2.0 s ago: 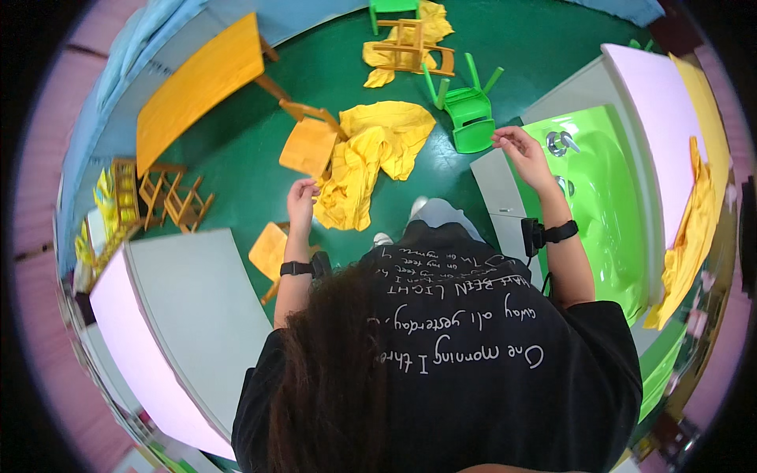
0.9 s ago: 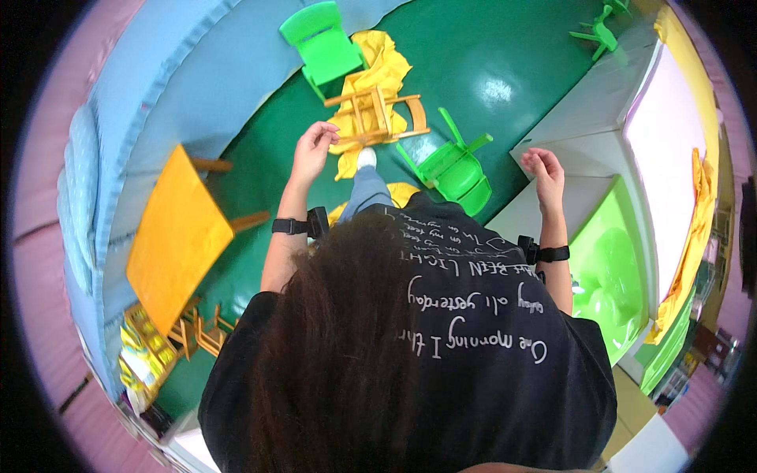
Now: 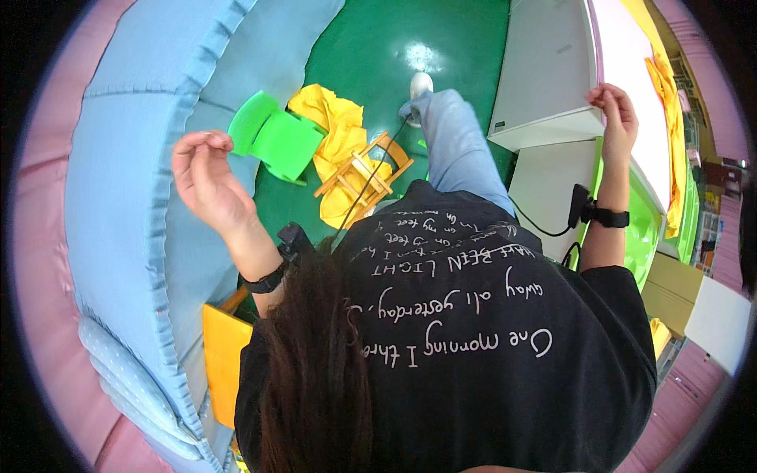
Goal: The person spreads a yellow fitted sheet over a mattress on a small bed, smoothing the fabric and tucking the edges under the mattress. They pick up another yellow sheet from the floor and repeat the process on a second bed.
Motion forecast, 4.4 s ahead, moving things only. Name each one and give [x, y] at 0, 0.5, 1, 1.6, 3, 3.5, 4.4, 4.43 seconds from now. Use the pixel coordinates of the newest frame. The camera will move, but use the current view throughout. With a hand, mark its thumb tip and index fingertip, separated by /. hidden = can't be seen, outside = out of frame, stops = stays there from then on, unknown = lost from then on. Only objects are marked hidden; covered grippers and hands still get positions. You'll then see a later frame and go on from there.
yellow ruffled bed sheet: [671, 136] [671, 136] [671, 136] [671, 136] [671, 126] [654, 49] [632, 71] [633, 73]
left hand: [201, 145]/[204, 135] outside outside outside [648, 63]/[646, 62] outside [602, 6]/[601, 8] [602, 8]/[601, 9]
right hand: [609, 94]/[601, 85] [568, 44]/[564, 42] [586, 43]/[583, 41] [596, 29]/[595, 29] [607, 45]/[616, 54] [610, 47]/[618, 54] [646, 33]/[645, 37] [645, 32]/[644, 36]

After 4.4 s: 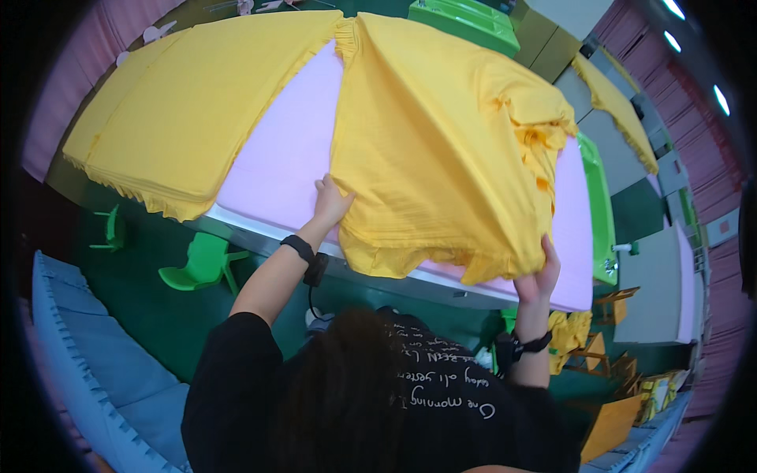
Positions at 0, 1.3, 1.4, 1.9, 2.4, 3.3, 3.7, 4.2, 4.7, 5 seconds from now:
yellow ruffled bed sheet: [444, 148] [385, 150] [381, 145] [361, 141] [357, 154] [347, 134] [351, 134] [376, 148] [426, 149] [441, 164]
left hand: [353, 192]/[341, 184] [257, 154]/[280, 150] [259, 154]/[283, 149] [223, 156]/[225, 141] [234, 197]/[247, 195] [235, 195]/[237, 179] [246, 199]/[252, 193] [255, 251]/[255, 262] [400, 264]/[404, 266] [420, 241]/[430, 232]
right hand: [546, 231]/[529, 213] [444, 282]/[441, 275] [443, 281]/[440, 273] [443, 284]/[440, 273] [444, 277]/[447, 265] [419, 288]/[426, 281] [415, 292]/[419, 286] [468, 271]/[476, 271] [504, 239]/[509, 236] [500, 325]/[506, 320]

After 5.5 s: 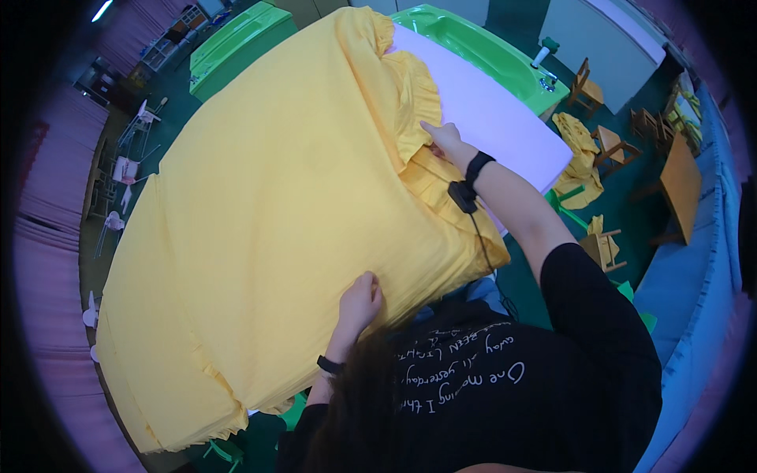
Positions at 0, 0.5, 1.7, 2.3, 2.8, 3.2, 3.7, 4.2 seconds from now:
yellow ruffled bed sheet: [307, 207] [393, 165] [386, 178] [352, 196] [327, 231] [323, 245] [350, 203] [387, 96]
left hand: [377, 289]/[374, 282] [387, 285]/[382, 285] [467, 263]/[466, 249] [406, 285]/[392, 281] [276, 398]/[283, 385] [275, 409]/[277, 405] [273, 402]/[277, 411] [381, 301]/[379, 281]
right hand: [423, 126]/[438, 131] [589, 147]/[590, 139] [552, 177]/[548, 176] [561, 176]/[557, 175] [557, 169]/[546, 173] [549, 199]/[546, 189] [574, 200]/[581, 197] [531, 229]/[533, 210]

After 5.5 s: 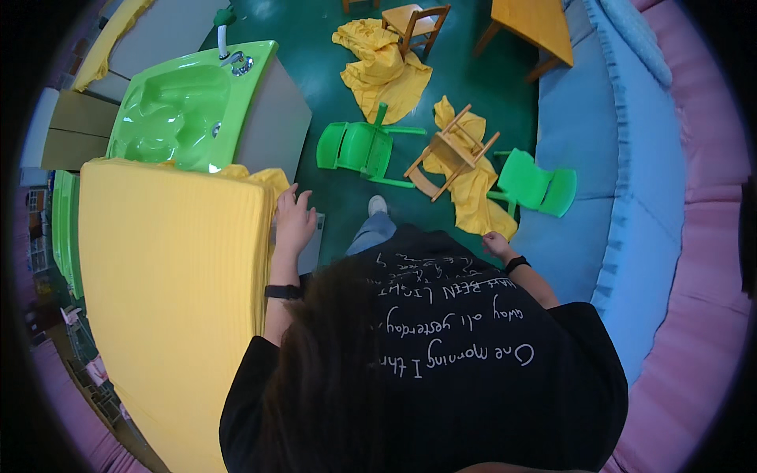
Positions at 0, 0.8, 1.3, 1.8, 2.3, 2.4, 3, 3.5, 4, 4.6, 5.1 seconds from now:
yellow ruffled bed sheet: [381, 71] [381, 71] [381, 71] [381, 71] [381, 71] [381, 71] [381, 71] [372, 62] [364, 34] [342, 1] outside
left hand: [310, 210]/[307, 191] [347, 102]/[353, 99] [382, 60]/[385, 60] outside [377, 2]/[378, 4] [373, 11]/[375, 14] [353, 71]/[356, 73] [358, 58]/[363, 56] [342, 29]/[343, 30] outside outside
right hand: [484, 240]/[483, 241] [533, 40]/[527, 38] [485, 4]/[482, 5] outside [436, 14]/[435, 17] [436, 22]/[435, 25] [388, 66]/[384, 67] [376, 70]/[379, 69] [370, 27]/[367, 25] outside outside

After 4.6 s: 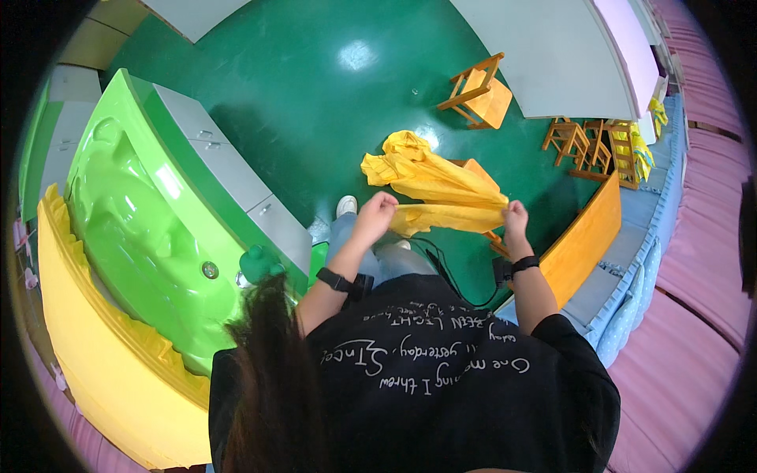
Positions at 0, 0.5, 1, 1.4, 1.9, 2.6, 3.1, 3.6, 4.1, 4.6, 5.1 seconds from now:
yellow ruffled bed sheet: [432, 183] [506, 184] [507, 162] [456, 125] outside outside outside hidden outside outside outside
left hand: [391, 205]/[393, 203] [417, 191]/[419, 188] [469, 201]/[471, 177] [457, 114]/[441, 71] outside outside unknown
right hand: [504, 210]/[509, 209] [608, 213]/[619, 226] [635, 177]/[643, 190] [503, 58]/[517, 64] unknown

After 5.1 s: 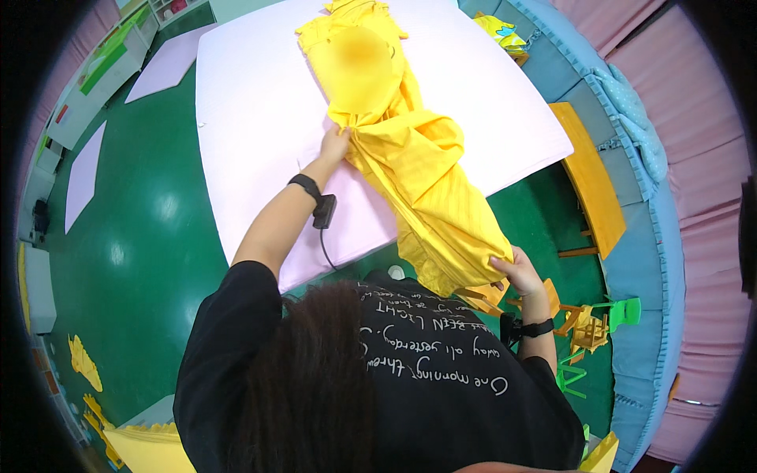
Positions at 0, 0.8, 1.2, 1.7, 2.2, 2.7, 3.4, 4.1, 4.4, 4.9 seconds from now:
yellow ruffled bed sheet: [408, 154] [325, 185] [337, 188] [447, 118] [441, 152] [444, 153] [451, 143] [410, 40] [379, 124] [386, 159]
left hand: [350, 127]/[348, 126] [246, 314]/[247, 296] [245, 301]/[250, 293] [508, 190]/[523, 171] [384, 182]/[381, 166] [396, 231]/[393, 224] [386, 229]/[392, 233] [60, 195]/[70, 181] [183, 247]/[197, 242] [233, 274]/[248, 268]
right hand: [493, 260]/[488, 253] [462, 187]/[449, 186] [437, 212]/[419, 195] [521, 188]/[508, 179] [546, 170]/[534, 168] [531, 149]/[526, 142] [573, 134]/[561, 135] [633, 70]/[626, 67] [568, 118]/[563, 119] [571, 137]/[564, 138]

